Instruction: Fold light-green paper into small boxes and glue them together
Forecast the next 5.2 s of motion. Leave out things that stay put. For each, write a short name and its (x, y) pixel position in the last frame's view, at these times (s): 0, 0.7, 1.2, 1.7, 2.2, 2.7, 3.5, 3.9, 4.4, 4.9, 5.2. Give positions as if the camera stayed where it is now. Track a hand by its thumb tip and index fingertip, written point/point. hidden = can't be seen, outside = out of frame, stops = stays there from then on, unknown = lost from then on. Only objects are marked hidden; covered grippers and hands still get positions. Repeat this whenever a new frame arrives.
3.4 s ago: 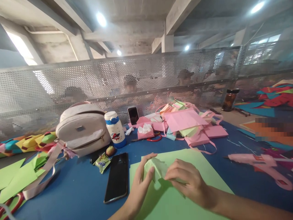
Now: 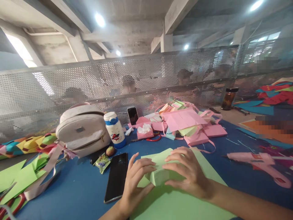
folded light-green paper: (161, 168) (160, 167) (159, 163) (157, 164) (158, 165) (155, 170) (164, 174) (160, 170) (158, 170) (164, 176) (163, 174)
left hand: (154, 180)/(155, 173) (155, 180)/(156, 172) (148, 174)/(154, 166) (145, 171)/(153, 165) (145, 173)/(155, 167) (139, 163)/(139, 151) (149, 165)/(147, 153) (149, 170)/(147, 157) (147, 173)/(150, 161) (141, 171)/(142, 158) (141, 168)/(139, 178)
right hand: (166, 182)/(164, 168) (166, 183)/(164, 169) (165, 176)/(163, 171) (166, 170)/(163, 163) (165, 170)/(163, 170) (164, 171)/(162, 173) (171, 158)/(167, 156) (173, 165)/(167, 166) (164, 169)/(158, 159) (153, 163)/(156, 164) (155, 156)/(160, 158)

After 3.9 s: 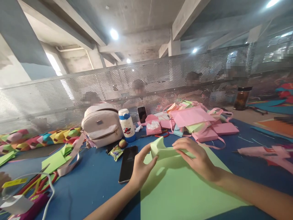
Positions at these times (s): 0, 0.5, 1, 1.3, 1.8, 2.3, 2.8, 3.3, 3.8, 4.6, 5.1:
folded light-green paper: (167, 155) (165, 155) (171, 159) (170, 157) (163, 164) (165, 166) (165, 166) (166, 165) (164, 163) (164, 163) (167, 154)
left hand: (158, 156)/(155, 145) (156, 158)/(159, 147) (150, 154)/(152, 142) (151, 151)/(149, 160) (154, 152)/(153, 165) (154, 153)/(151, 167) (152, 152)/(149, 167) (155, 154)/(152, 170) (152, 152)/(153, 167) (152, 152)/(153, 167) (154, 153)/(155, 162)
right hand: (179, 150)/(174, 150) (171, 153)/(166, 145) (161, 147)/(164, 150) (163, 142)/(167, 145) (158, 149)/(161, 153) (155, 149)/(157, 156) (156, 151)/(157, 163) (156, 151)/(160, 159) (156, 153)/(155, 161) (158, 150)/(161, 159) (163, 145)/(159, 147)

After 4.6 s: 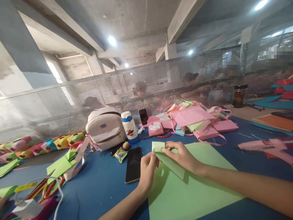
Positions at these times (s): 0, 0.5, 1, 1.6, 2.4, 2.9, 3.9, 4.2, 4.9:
folded light-green paper: (168, 161) (171, 152) (171, 167) (166, 155) (166, 150) (165, 150) (164, 152) stops
left hand: (157, 150)/(158, 165) (159, 151)/(160, 160) (160, 150)/(159, 152) (156, 148)/(159, 152) (169, 163)/(168, 163) (168, 160)/(167, 163) (164, 154)/(168, 161) (163, 154)/(167, 159) (163, 156)/(160, 145)
right hand: (162, 148)/(165, 157) (166, 143)/(163, 146) (163, 151)/(162, 152) (168, 151)/(170, 158) (168, 149)/(171, 157) (168, 152)/(167, 159) (165, 156)/(167, 155) (164, 157)/(163, 151) (162, 151)/(165, 149)

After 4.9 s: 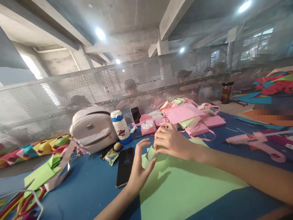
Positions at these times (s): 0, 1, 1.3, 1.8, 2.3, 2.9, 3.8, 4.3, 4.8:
left hand: (155, 157)/(152, 146) (149, 152)/(150, 147) (153, 155)/(147, 141) (150, 154)/(150, 144) (148, 150)/(147, 159) (148, 152)/(147, 165) (151, 155)/(150, 168) (145, 152)/(149, 165) (147, 152)/(148, 149)
right hand: (154, 151)/(157, 149) (155, 147)/(158, 148) (156, 147)/(159, 147) (154, 150)/(157, 147) (154, 149)/(157, 152) (154, 151)/(155, 153) (151, 155)/(150, 153) (151, 162)/(146, 156) (155, 151)/(158, 153)

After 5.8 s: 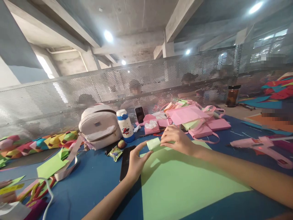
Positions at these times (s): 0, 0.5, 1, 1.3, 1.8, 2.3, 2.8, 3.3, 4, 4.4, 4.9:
left hand: (152, 150)/(150, 142) (151, 150)/(150, 144) (153, 153)/(152, 145) (154, 153)/(154, 145) (154, 154)/(155, 144) (152, 153)/(153, 144) (150, 152)/(153, 144) (149, 151)/(155, 146) (152, 148)/(156, 146) (152, 149)/(151, 138) (154, 151)/(151, 142)
right hand: (159, 144)/(160, 146) (159, 144)/(161, 141) (156, 151)/(157, 152) (155, 151)/(156, 152) (157, 152)/(158, 154) (159, 150)/(159, 143) (160, 148)/(161, 147) (157, 146)/(161, 147) (158, 145)/(159, 145) stops

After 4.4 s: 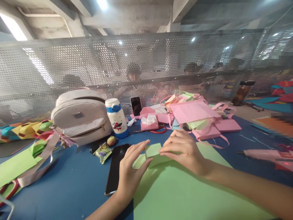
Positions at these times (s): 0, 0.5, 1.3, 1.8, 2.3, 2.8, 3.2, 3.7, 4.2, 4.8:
folded light-green paper: (156, 154) (156, 155) (156, 155) (156, 151) (157, 156) (158, 161) (159, 162) (156, 151) (156, 154) (154, 151)
left hand: (151, 157)/(151, 143) (152, 159)/(150, 147) (153, 161)/(150, 148) (151, 159)/(147, 148) (152, 162)/(152, 149) (151, 161)/(157, 155) (152, 161)/(159, 157) (156, 161)/(155, 150) (156, 164)/(156, 153) (152, 159)/(151, 149)
right hand: (161, 153)/(160, 153) (160, 152)/(159, 153) (159, 154)/(160, 155) (160, 150)/(164, 146) (161, 156)/(158, 155) (158, 157)/(157, 156) (158, 155)/(160, 158) (161, 147)/(161, 149) (157, 155)/(157, 156) (159, 152)/(161, 152)

